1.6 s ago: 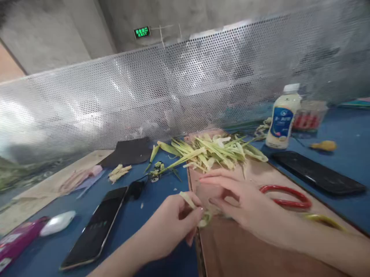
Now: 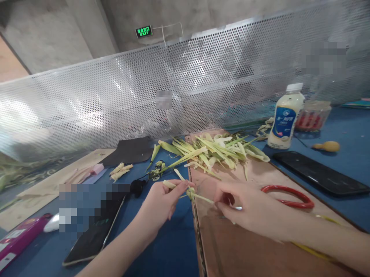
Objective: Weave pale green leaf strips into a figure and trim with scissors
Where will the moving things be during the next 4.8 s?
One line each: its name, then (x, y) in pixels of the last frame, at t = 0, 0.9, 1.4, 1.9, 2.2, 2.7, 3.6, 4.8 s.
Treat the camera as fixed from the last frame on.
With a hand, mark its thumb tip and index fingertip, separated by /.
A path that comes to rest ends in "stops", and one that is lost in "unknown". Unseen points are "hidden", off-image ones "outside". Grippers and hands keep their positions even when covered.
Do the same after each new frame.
woven pale green leaf strips: (190, 193) (201, 208) (202, 209) (206, 209) (208, 205) (209, 206) (215, 205) (200, 203)
left hand: (188, 182)/(193, 187) (204, 193)/(203, 185) (192, 185)/(201, 187) (187, 180)/(201, 187) (218, 214)/(214, 204) (219, 220)/(213, 198) (223, 232)/(219, 201) (194, 191)/(194, 208)
right hand: (226, 206)/(225, 210) (203, 203)/(196, 207) (209, 210)/(211, 218) (205, 193)/(203, 213) (205, 191)/(205, 212) (207, 192)/(207, 211) (213, 185)/(218, 205) (210, 194)/(200, 194)

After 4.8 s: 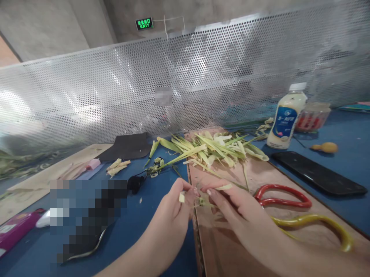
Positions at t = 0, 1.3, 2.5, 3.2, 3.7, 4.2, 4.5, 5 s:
woven pale green leaf strips: (201, 200) (198, 203) (202, 201) (205, 203) (206, 200) (204, 199) (205, 205) (207, 205)
right hand: (211, 192)/(200, 192) (204, 207)/(204, 211) (210, 194)/(209, 206) (212, 190)/(213, 206) (214, 189)/(215, 205) (215, 191)/(217, 204) (206, 209)/(233, 221) (208, 209)/(211, 213)

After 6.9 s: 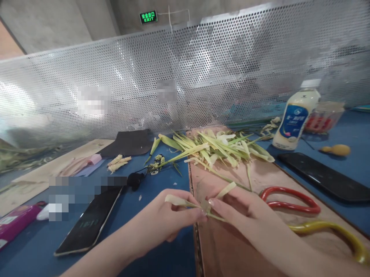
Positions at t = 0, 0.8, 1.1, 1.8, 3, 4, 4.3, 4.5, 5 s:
woven pale green leaf strips: (207, 211) (206, 209) (206, 209) (208, 200) (212, 207) (203, 209) stops
left hand: (207, 212)/(203, 221) (203, 206)/(197, 213) (203, 205)/(197, 211) (216, 206)/(211, 217) (217, 222)/(208, 226) (201, 192)/(199, 203) stops
right hand: (211, 200)/(210, 207) (216, 211)/(225, 227) (215, 210)/(223, 228) (217, 204)/(226, 222) (215, 192)/(220, 207) (205, 219)/(213, 238) (203, 222)/(212, 240) (201, 223)/(210, 242) (204, 224)/(214, 242)

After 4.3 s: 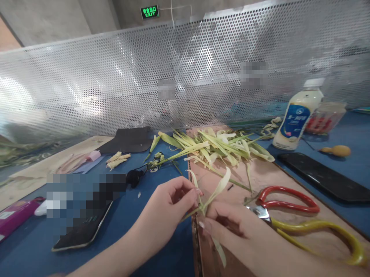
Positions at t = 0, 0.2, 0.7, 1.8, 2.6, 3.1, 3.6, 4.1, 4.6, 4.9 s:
woven pale green leaf strips: (202, 209) (202, 209) (201, 210) (207, 202) (203, 200) (207, 202) (204, 198) (205, 195) (204, 196) (204, 198)
left hand: (199, 191)/(197, 203) (198, 191)/(197, 202) (198, 190)/(197, 201) (201, 201)/(206, 190) (209, 209)/(204, 185) (209, 208)/(212, 194) (205, 197)/(206, 196) (203, 187)/(197, 198) stops
right hand: (202, 220)/(211, 238) (200, 221)/(209, 240) (203, 222)/(213, 240) (222, 201)/(200, 191) (209, 196)/(196, 191) (208, 194)/(200, 188) (212, 192)/(202, 189) (212, 193)/(201, 188) (213, 194)/(202, 190) (214, 194)/(201, 186)

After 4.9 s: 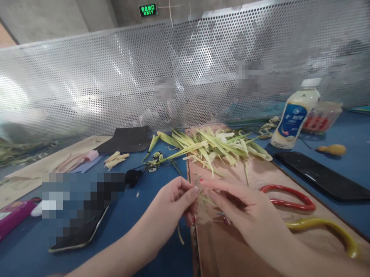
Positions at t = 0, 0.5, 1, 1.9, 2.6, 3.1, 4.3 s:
woven pale green leaf strips: (202, 197) (204, 194) (202, 199) (206, 199) (205, 202) (206, 206) (208, 209)
left hand: (199, 186)/(195, 199) (202, 195)/(197, 191) (200, 195)/(193, 189) (203, 201)/(203, 199) (199, 208)/(202, 206) (199, 214)/(206, 213) (204, 216)/(204, 207)
right hand: (211, 193)/(199, 186) (210, 194)/(201, 171) (206, 200)/(197, 170) (208, 202)/(197, 173) (209, 206)/(195, 176) (213, 213)/(192, 185) (211, 206)/(200, 180)

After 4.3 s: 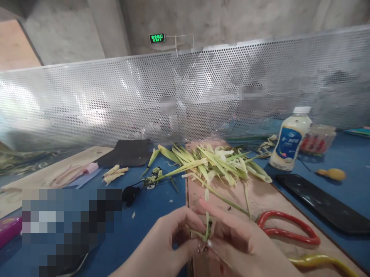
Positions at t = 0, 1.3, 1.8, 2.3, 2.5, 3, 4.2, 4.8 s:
woven pale green leaf strips: (206, 238) (204, 231) (201, 228) (200, 230) (198, 229) (196, 226) (203, 235) (206, 241)
left hand: (201, 246)/(202, 235) (198, 227)/(202, 223) (198, 229)/(201, 220) (196, 215)/(190, 225) (192, 211)/(187, 224) (189, 207)/(184, 226) (206, 248)/(200, 221) (211, 258)/(203, 229)
right hand: (208, 235)/(199, 203) (212, 238)/(200, 201) (211, 234)/(200, 232) (209, 238)/(202, 234) (212, 238)/(213, 247) (215, 228)/(215, 241) (214, 217)/(213, 219) (214, 215)/(211, 214)

